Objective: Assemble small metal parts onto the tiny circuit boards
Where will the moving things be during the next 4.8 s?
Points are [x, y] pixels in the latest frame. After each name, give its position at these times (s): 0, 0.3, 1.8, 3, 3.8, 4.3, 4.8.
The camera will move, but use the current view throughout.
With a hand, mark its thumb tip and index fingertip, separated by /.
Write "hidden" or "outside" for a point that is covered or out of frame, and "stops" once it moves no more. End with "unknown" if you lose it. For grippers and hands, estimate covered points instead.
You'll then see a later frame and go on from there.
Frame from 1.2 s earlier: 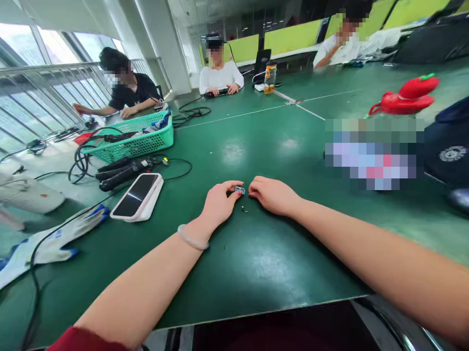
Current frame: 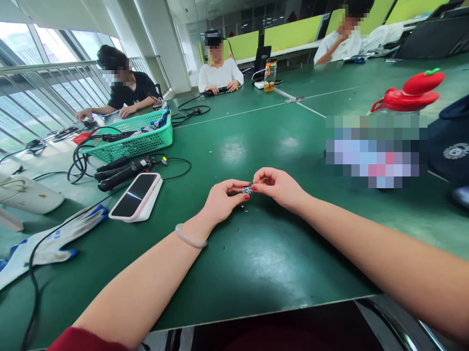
tiny circuit board: [247, 190] [233, 176] [245, 186] [246, 189] [247, 189] [244, 184] [238, 187]
small silver metal part: [243, 206] [243, 206] [243, 206] [255, 190] hidden hidden hidden
left hand: [251, 196]/[249, 184] [235, 177]/[232, 171] [250, 191]/[243, 185] [250, 195]/[247, 187] [251, 195]/[247, 188] [246, 185]/[247, 178] [243, 187]/[244, 178]
right hand: [250, 186]/[256, 185] [247, 208]/[244, 202] [248, 182]/[249, 185] [259, 187]/[260, 192] [255, 185]/[250, 187] [247, 190]/[252, 191] [242, 193]/[245, 191]

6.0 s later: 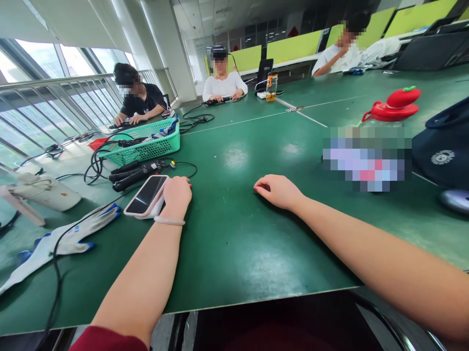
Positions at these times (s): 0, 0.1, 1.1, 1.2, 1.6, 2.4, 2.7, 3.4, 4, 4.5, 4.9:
right hand: [256, 188]/[256, 191] [256, 188]/[256, 191] [248, 200]/[241, 191] [247, 200]/[241, 193] [251, 193]/[249, 197] [244, 189]/[249, 192] [244, 191]/[247, 194] [248, 195]/[244, 194] [252, 199]/[253, 202] [253, 196]/[253, 199] [256, 188]/[256, 191]

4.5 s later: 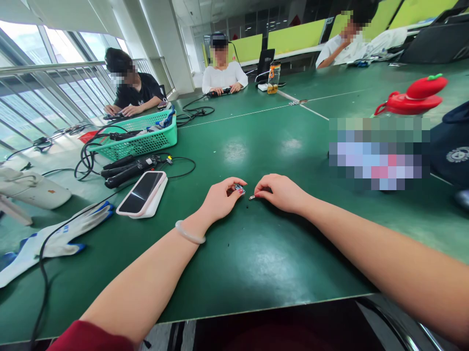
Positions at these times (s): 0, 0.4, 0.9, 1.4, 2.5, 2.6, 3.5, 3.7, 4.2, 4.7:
right hand: [255, 194]/[256, 198] [259, 185]/[259, 189] [254, 198]/[256, 200] [255, 196]/[256, 199] [252, 195]/[248, 196] [252, 195]/[247, 197] [254, 194]/[255, 197] stops

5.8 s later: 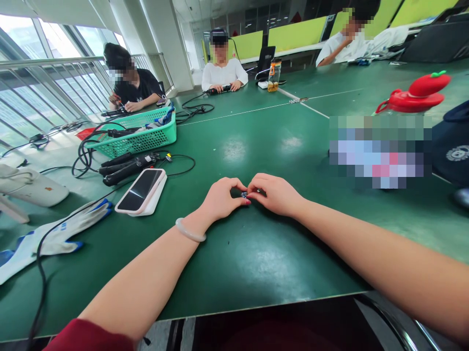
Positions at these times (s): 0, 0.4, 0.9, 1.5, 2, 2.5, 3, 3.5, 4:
tiny circuit board: [244, 195] [237, 186] [245, 190] [245, 185] [246, 190] stops
left hand: [250, 201]/[245, 193] [241, 191]/[237, 186] [251, 197]/[243, 191] [250, 190]/[243, 185] [249, 196]/[244, 189] [250, 199]/[245, 191] [249, 199]/[245, 192] [251, 202]/[245, 194] [250, 197]/[247, 189]
right hand: [249, 193]/[249, 196] [247, 205]/[247, 204] [252, 187]/[252, 190] [254, 187]/[250, 189] [262, 191]/[263, 194] [260, 190]/[262, 194] [262, 191]/[263, 194] [252, 191]/[250, 195] [251, 193]/[251, 191]

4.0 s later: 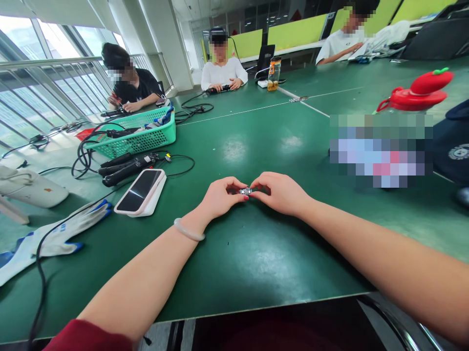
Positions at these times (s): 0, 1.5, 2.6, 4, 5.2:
tiny circuit board: [245, 191] [182, 175] hidden hidden hidden
left hand: [249, 198]/[246, 189] [187, 176]/[189, 173] [240, 182]/[244, 181] [250, 196]/[251, 179] [252, 196]/[253, 178]
right hand: [251, 193]/[251, 191] [260, 181]/[261, 187] [250, 197]/[252, 199] [252, 190]/[252, 176] [250, 190]/[246, 174]

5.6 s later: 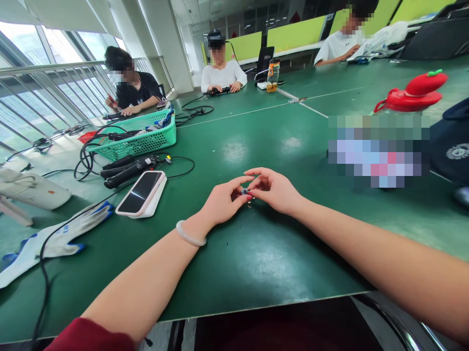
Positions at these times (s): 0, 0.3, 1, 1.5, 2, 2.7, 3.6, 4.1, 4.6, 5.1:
tiny circuit board: [244, 192] [243, 193] [235, 188] [241, 190] [240, 192] [241, 193] [241, 192] [239, 190] [238, 191] [245, 195]
left hand: [250, 198]/[253, 180] [248, 197]/[253, 181] [238, 189]/[243, 187] [242, 194]/[248, 186] [243, 196]/[244, 188] [245, 198]/[244, 189] [245, 197]/[245, 188] [243, 196]/[242, 188] [241, 196]/[241, 188] [250, 203]/[248, 194]
right hand: [249, 192]/[245, 177] [250, 192]/[243, 172] [256, 196]/[255, 197] [255, 195]/[255, 198] [254, 193]/[254, 196] [258, 191]/[256, 194] [252, 190]/[247, 193] [253, 194]/[255, 198] [250, 205]/[253, 207] [252, 190]/[250, 195]

